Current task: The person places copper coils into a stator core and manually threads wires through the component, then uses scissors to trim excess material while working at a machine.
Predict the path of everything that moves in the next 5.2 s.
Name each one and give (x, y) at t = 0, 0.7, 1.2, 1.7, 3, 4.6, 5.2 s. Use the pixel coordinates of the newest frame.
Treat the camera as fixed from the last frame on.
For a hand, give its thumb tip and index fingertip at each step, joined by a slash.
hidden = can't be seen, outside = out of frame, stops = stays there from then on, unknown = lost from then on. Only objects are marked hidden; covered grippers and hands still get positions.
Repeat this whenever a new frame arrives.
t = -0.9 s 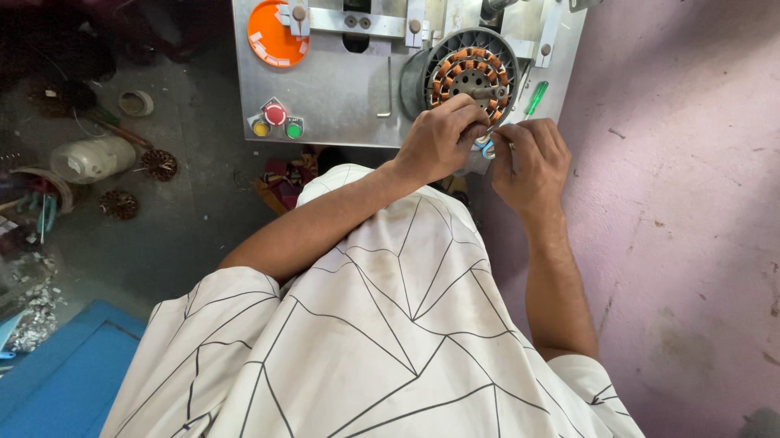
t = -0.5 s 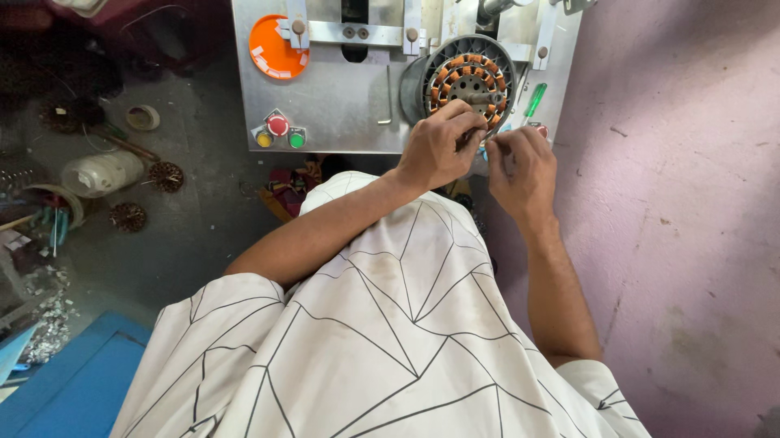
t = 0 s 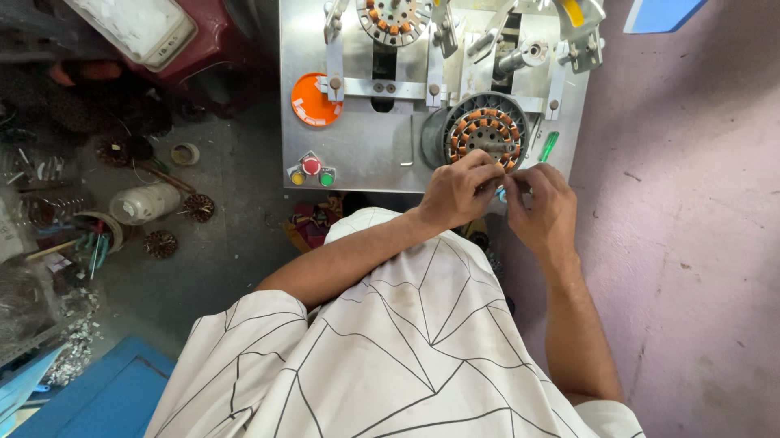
partly wound steel stator core: (394, 15) (394, 15) (394, 15) (414, 29) outside outside outside
left hand: (500, 182)/(502, 172) (466, 175)/(469, 163) (370, 109)/(363, 72) (414, 40)/outside (371, 108)/(357, 104) unknown
right hand: (510, 178)/(514, 179) (531, 189)/(533, 191) (445, 193)/(448, 191) (430, 158)/(430, 154) (405, 88)/(442, 48) outside outside

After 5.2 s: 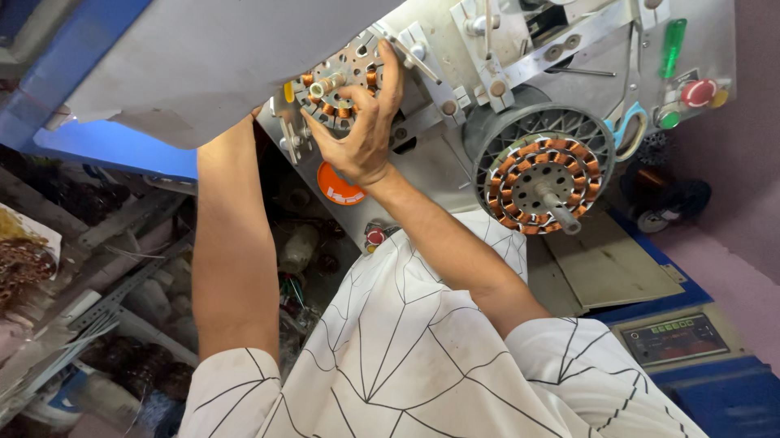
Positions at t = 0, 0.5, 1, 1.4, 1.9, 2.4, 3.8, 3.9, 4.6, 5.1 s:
partly wound steel stator core: (341, 85) (315, 106) (291, 116) (291, 116) (291, 116) (276, 113) (294, 110) (291, 115) (300, 107) (300, 107)
left hand: (239, 3)/outside (270, 149)/(254, 154) (366, 238)/(352, 227) (371, 236)/(352, 225) (368, 228)/(335, 216) (349, 85)/(251, 110) (363, 102)/(260, 107) (359, 120)/(265, 125) (430, 238)/(407, 211) (426, 249)/(409, 227)
right hand: (305, 109)/(346, 90) (316, 152)/(337, 109) (420, 325)/(408, 285) (455, 315)/(450, 285) (530, 270)/(531, 250) (564, 244)/(560, 226) (553, 234)/(553, 204) (550, 232)/(552, 200) (513, 236)/(512, 210) (518, 234)/(521, 207)

